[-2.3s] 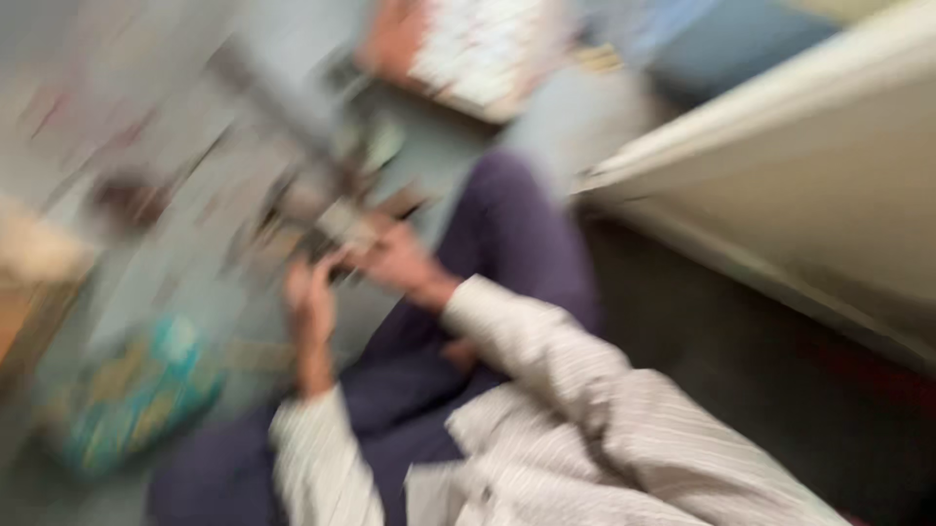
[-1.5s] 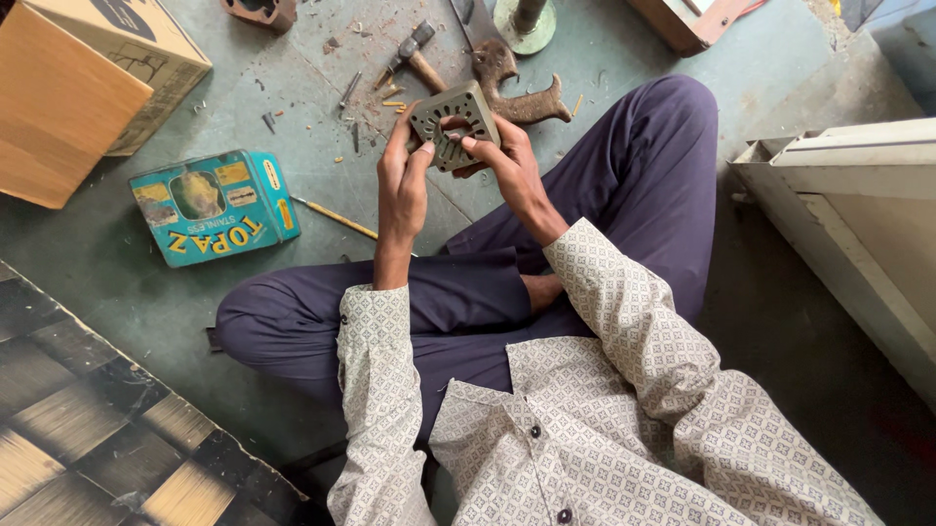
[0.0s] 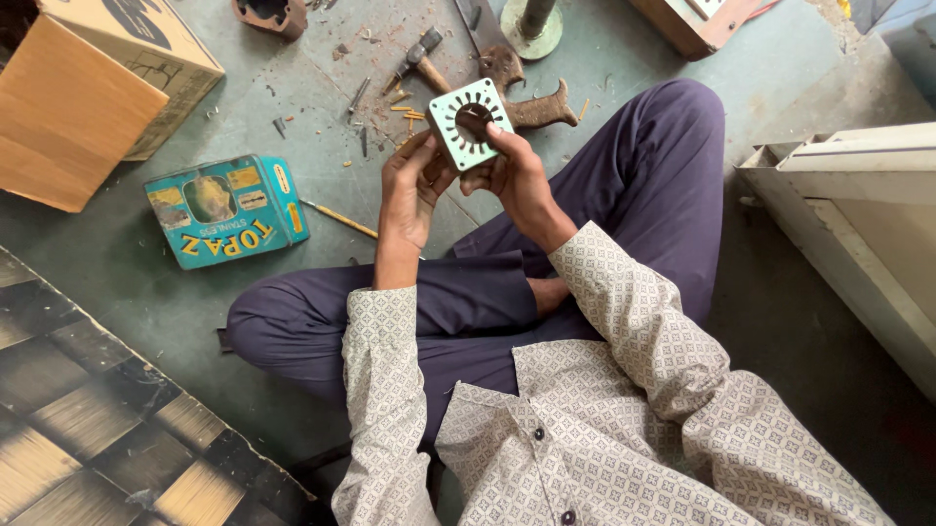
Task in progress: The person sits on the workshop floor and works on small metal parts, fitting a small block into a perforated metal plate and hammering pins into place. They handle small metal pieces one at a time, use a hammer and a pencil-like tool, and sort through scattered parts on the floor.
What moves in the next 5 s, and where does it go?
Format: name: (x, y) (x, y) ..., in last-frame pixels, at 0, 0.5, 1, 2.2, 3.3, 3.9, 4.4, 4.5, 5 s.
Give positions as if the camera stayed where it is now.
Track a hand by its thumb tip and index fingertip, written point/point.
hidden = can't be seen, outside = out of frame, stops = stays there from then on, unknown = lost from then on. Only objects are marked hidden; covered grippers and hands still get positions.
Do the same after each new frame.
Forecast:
square slotted metal stator core: (471, 126) (529, 89) (552, 54) (511, 85) (496, 95) (505, 97) (502, 99) stops
left hand: (429, 140)/(439, 128) (453, 129)/(466, 98) (440, 105)/(441, 71) (436, 135)/(427, 106) (426, 120)/(437, 107) (402, 129)/(418, 145) (435, 114)/(447, 106) (433, 118)/(440, 107) (431, 124)/(434, 111)
right hand: (496, 126)/(462, 137) (559, 94)/(510, 103) (580, 57)/(533, 66) (531, 89)/(495, 94) (515, 99)/(480, 105) (525, 102)/(488, 108) (523, 107)/(486, 112) stops

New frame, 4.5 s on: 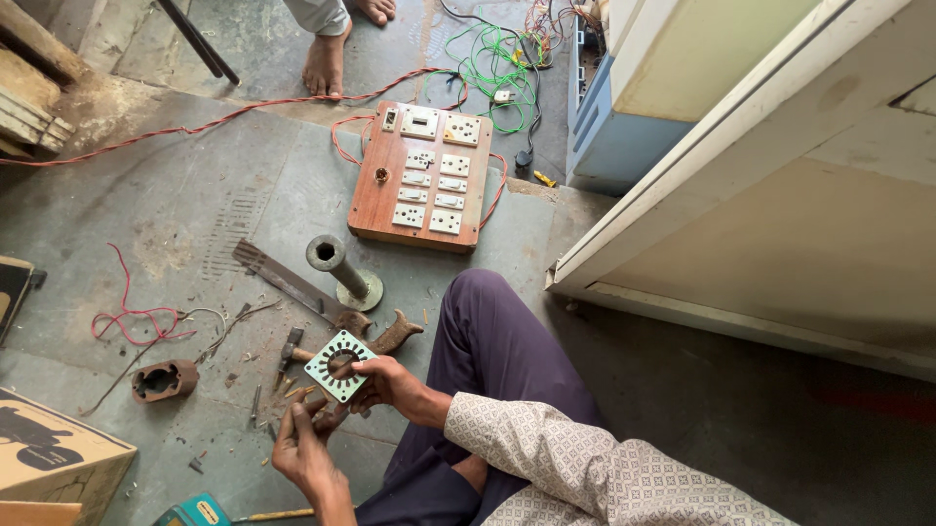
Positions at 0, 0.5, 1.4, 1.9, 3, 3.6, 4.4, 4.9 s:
square slotted metal stator core: (341, 365) (343, 368) (343, 369) (343, 368) (325, 408) stops
left hand: (298, 406)/(303, 393) (299, 411)/(300, 397) (308, 411)/(305, 398) (307, 416)/(306, 404) (300, 409)/(318, 397) (307, 404)/(314, 394) (311, 401)/(322, 391) (317, 402)/(319, 392)
right hand: (358, 361)/(335, 379) (358, 366)/(337, 383) (358, 365)/(338, 383) (357, 364)/(336, 378) (333, 416)/(333, 399) (339, 411)/(338, 409) (338, 415)/(337, 410) (340, 436)/(339, 412)

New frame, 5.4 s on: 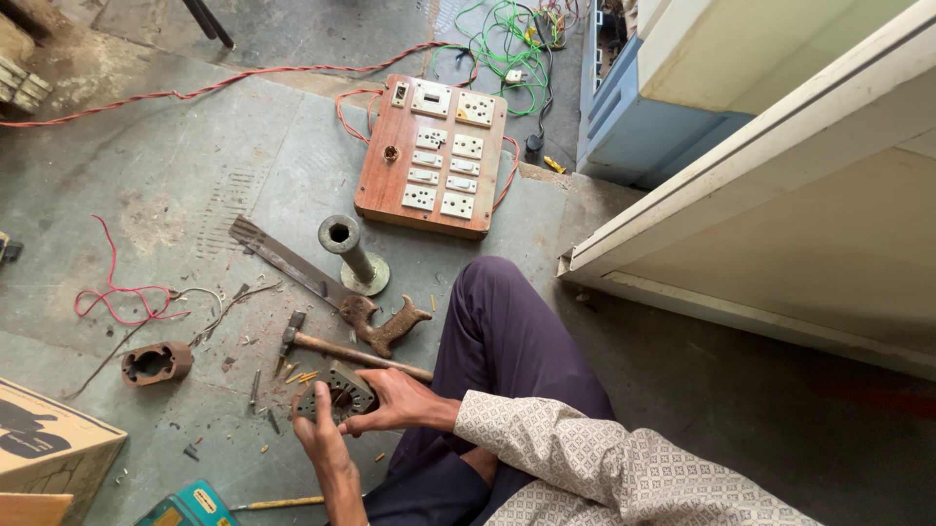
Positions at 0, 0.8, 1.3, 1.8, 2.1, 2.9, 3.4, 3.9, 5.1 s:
square slotted metal stator core: (336, 397) (336, 417) (338, 409) (335, 407) (333, 415) (349, 434) (351, 450) (350, 447) (338, 466)
left hand: (318, 387)/(318, 379) (287, 400)/(339, 386) (303, 395)/(345, 385) (306, 397)/(345, 387) (300, 402)/(340, 386) (240, 431)/(277, 405) (232, 452)/(258, 431) stops
right hand: (349, 431)/(346, 405) (355, 453)/(353, 413) (349, 452)/(356, 424) (345, 445)/(354, 424) (345, 434)/(352, 439) (345, 452)/(384, 447) (347, 467)/(368, 463) (350, 477)/(361, 439) (352, 494)/(343, 453)

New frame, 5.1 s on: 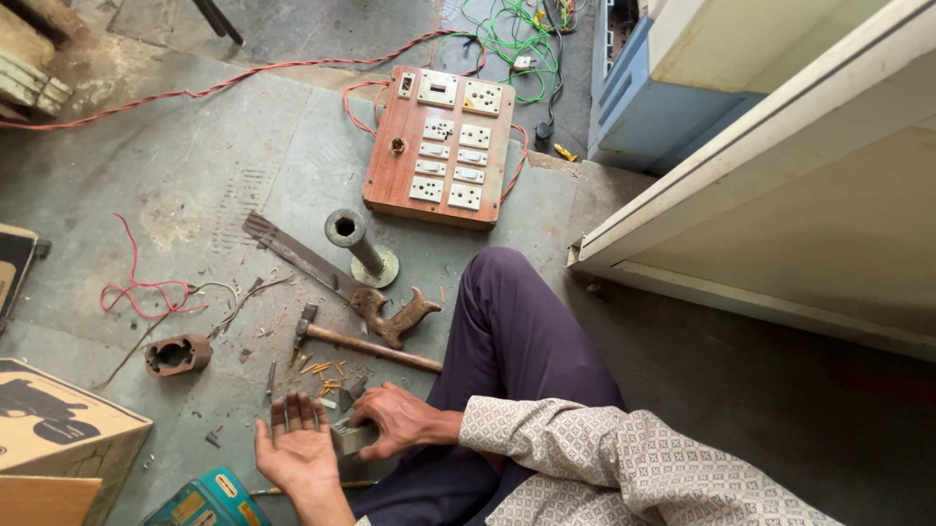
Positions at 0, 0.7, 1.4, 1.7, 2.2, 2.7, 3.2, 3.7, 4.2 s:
square slotted metal stator core: (352, 435) (366, 424) (350, 415) (338, 425) (357, 425) (340, 423) (360, 420) (345, 427) (353, 429)
left hand: (257, 422)/(277, 405) (247, 432)/(266, 414) (250, 434)/(269, 417) (239, 438)/(259, 421) stops
right hand: (366, 462)/(357, 424) (361, 442)/(381, 420) (350, 438)/(358, 410) (351, 446)/(348, 421) (350, 450)/(367, 415) (342, 441)/(352, 421) (346, 443)/(369, 412) (340, 450)/(364, 421) (344, 450)/(355, 419)

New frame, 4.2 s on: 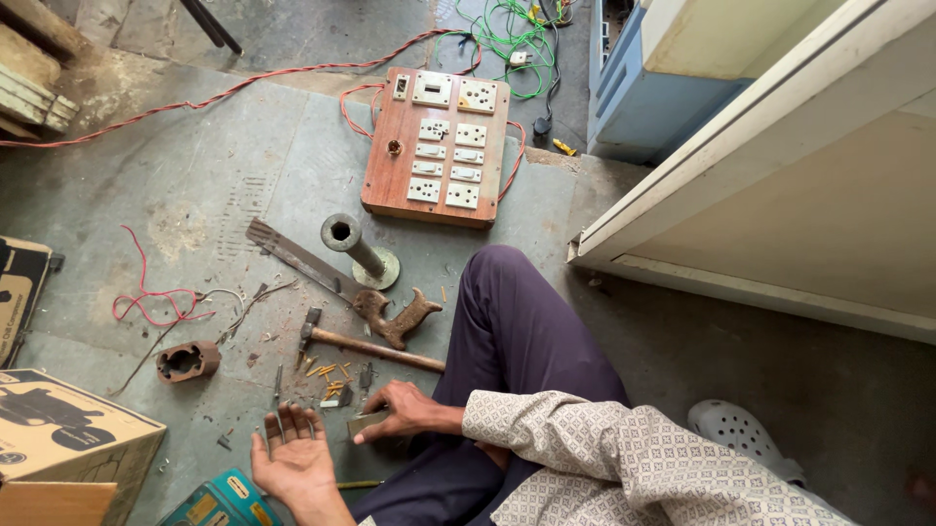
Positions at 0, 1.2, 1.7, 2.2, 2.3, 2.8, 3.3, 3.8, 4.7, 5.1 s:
square slotted metal stator core: (367, 424) (373, 401) (370, 416) (367, 413) (366, 418) (367, 420) (366, 418) (365, 418) (377, 414) (386, 391)
left hand: (254, 435)/(270, 419) (280, 379)/(299, 364) (274, 415)/(290, 402) (280, 399)/(291, 388) (274, 407)/(283, 396) (268, 410)/(276, 399) (258, 417)/(278, 405) (262, 416)/(281, 405) (274, 422)/(288, 416) (284, 400)/(298, 390)
right hand: (359, 444)/(369, 414) (360, 419)/(366, 401) (359, 433)/(378, 411) (362, 429)/(382, 411) (360, 434)/(381, 417) (357, 439)/(381, 425) (356, 439)/(379, 424) (357, 439)/(377, 422) (362, 426)/(377, 413) (376, 383)/(381, 388)

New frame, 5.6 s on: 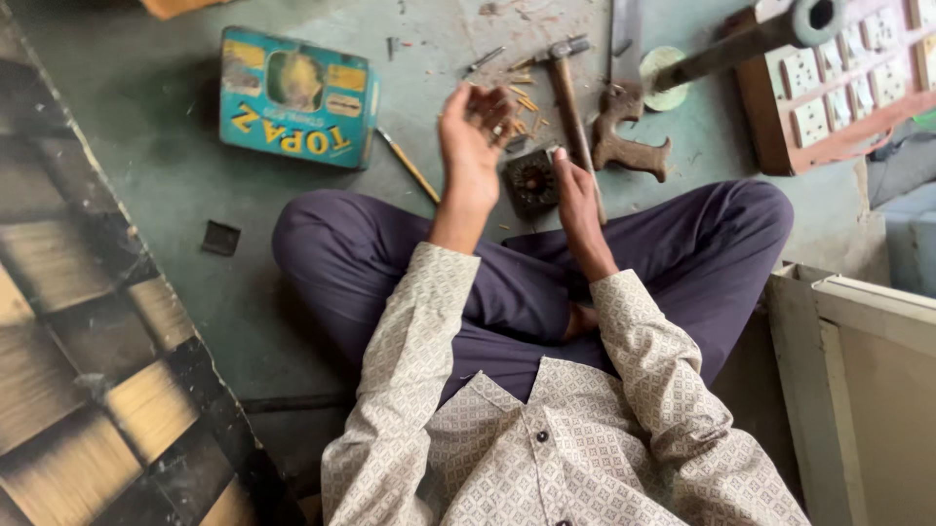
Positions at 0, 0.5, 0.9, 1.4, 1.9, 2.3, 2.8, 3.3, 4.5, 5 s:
left hand: (461, 89)/(480, 97) (432, 85)/(449, 89) (417, 80)/(435, 82) (423, 81)/(440, 82) (411, 80)/(430, 79) (370, 76)/(386, 73) (389, 80)/(402, 77) (410, 83)/(426, 81) (560, 210)/(537, 180) (555, 208)/(524, 165)
right hand: (562, 153)/(546, 180) (516, 189)/(530, 178) (551, 164)/(552, 158) (536, 181)/(533, 175) (542, 178)/(543, 170) (542, 178)/(543, 172) (547, 182)/(547, 177) (544, 173)/(548, 172) (537, 162)/(532, 157) (540, 163)/(531, 157)

